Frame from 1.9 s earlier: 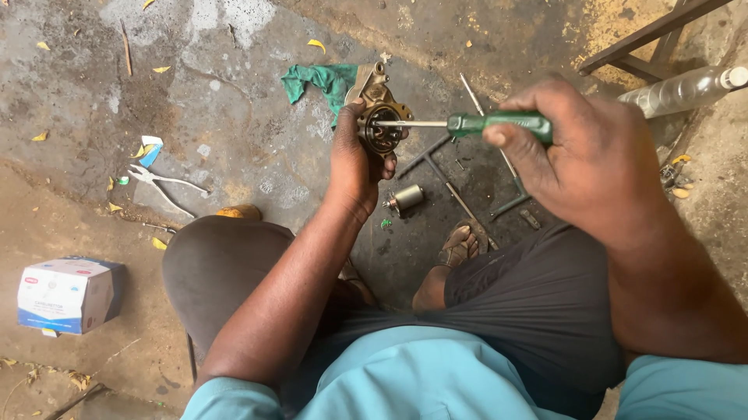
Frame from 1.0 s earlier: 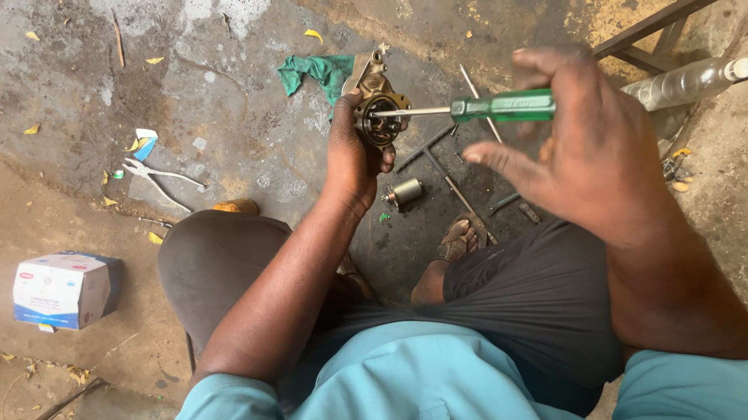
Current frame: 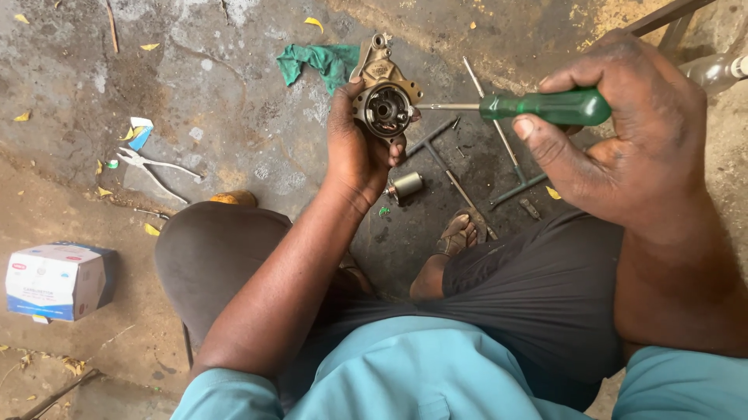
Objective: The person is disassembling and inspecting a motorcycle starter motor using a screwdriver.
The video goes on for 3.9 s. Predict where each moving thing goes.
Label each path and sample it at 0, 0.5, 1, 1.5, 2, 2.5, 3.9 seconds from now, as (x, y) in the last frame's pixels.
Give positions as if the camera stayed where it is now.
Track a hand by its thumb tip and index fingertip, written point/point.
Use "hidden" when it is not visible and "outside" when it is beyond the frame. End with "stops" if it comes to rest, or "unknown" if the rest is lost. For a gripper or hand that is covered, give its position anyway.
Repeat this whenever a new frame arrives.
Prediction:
green-handled screwdriver: (514, 107) (535, 93) (505, 104) (509, 103) (540, 105) (442, 120) (445, 123)
metal starter motor housing: (385, 94) (375, 88) (364, 96) (366, 95) (380, 83) (383, 83) (379, 75)
black brush holder plate: (387, 111) (378, 104) (368, 108) (368, 109) (383, 99) (387, 97) (382, 86)
left hand: (353, 82)/(397, 93) (345, 78)/(391, 84) (330, 84)/(381, 85) (334, 82)/(374, 77) (341, 71)/(399, 76) (346, 75)/(400, 75) (332, 73)/(399, 58)
right hand: (520, 119)/(557, 90) (566, 107)/(597, 79) (509, 115)/(530, 103) (502, 115)/(528, 99) (492, 101)/(510, 90) (410, 130)/(430, 110) (419, 118)/(420, 100)

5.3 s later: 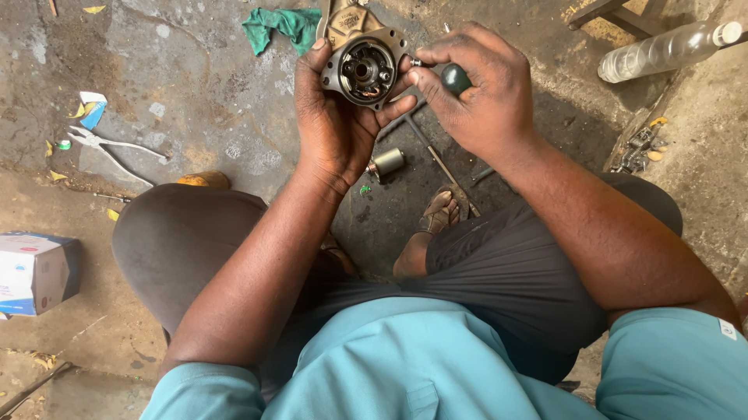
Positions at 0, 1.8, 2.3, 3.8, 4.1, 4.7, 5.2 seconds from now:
green-handled screwdriver: (455, 79) hidden hidden (497, 35) (494, 35) (464, 61) (453, 70)
metal starter motor housing: (362, 60) (343, 59) (352, 61) (346, 57) (350, 59) (346, 61) (335, 66)
black brush holder plate: (366, 72) (347, 59) (353, 63) (348, 60) (352, 62) (350, 64) (339, 64)
left hand: (319, 50)/(375, 41) (291, 38)/(361, 34) (304, 43)/(368, 33) (301, 42)/(355, 35) (308, 45)/(358, 37) (307, 42)/(360, 40) (284, 39)/(342, 43)

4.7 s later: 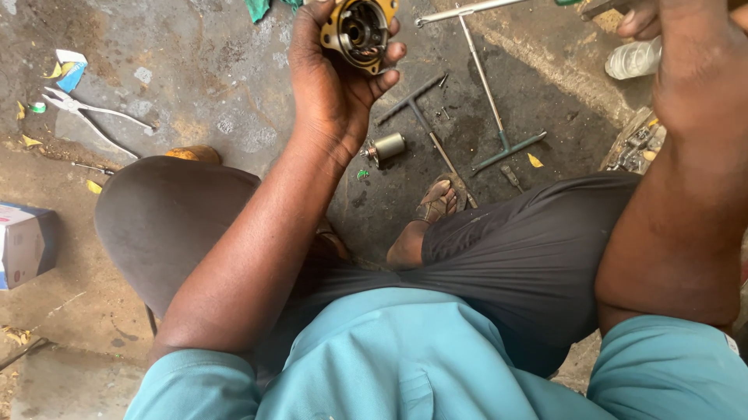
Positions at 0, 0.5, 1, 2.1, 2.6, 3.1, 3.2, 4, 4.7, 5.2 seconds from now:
green-handled screwdriver: (477, 38) (462, 51) (471, 65) (470, 61) (483, 62) (506, 63) (500, 60) hidden hidden hidden
metal starter motor housing: (359, 28) (346, 35) (343, 37) (346, 37) (348, 38) (374, 25) (381, 24) (475, 22) (501, 9) (510, 17)
black brush holder plate: (362, 31) (350, 33) (349, 35) (351, 35) (353, 37) (375, 29) (382, 31) (467, 59) (501, 42) (510, 48)
left hand: (319, 4)/(374, 6) (293, 2)/(354, 10) (296, 5)/(354, 17) (296, 3)/(357, 14) (299, 7)/(362, 17) outside/(394, 3) outside (450, 102)/(463, 83) (360, 121)/(366, 103) (360, 118)/(368, 104)

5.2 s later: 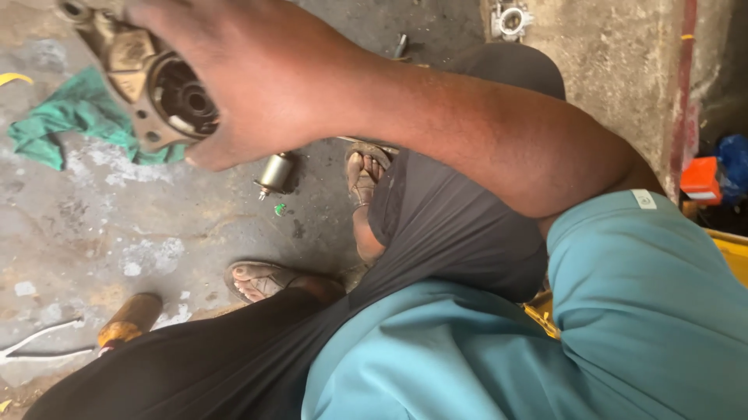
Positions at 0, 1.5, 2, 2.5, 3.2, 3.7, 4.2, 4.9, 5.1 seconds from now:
green-handled screwdriver: hidden hidden hidden (232, 111) (241, 106) (280, 144) (273, 160) (226, 140) (213, 138)
metal starter motor housing: (152, 79) (132, 172) (150, 165) (141, 170) (180, 197) (159, 220) (130, 245) (103, 252) (107, 247)
black brush holder plate: (187, 99) (158, 181) (157, 181) (128, 110) (140, 109) (169, 116) (167, 137) (143, 155) (134, 162)
left hand: (196, 204)/(199, 182) (62, 184)/(113, 150) (83, 165)/(130, 146) (68, 177)/(121, 147) (135, 205)/(156, 139) (141, 239)/(139, 162) (97, 270)/(113, 189) (59, 272)/(83, 182) (63, 264)/(92, 191)
right hand: (206, 148)/(133, 9) (181, 225)/(138, 197) (181, 212)/(176, 199) (159, 102)/(158, 91) (168, 100)/(173, 91) (180, 66)/(174, 75) (178, 87)/(168, 98) (160, 142)/(130, 118) (174, 167)/(125, 139)

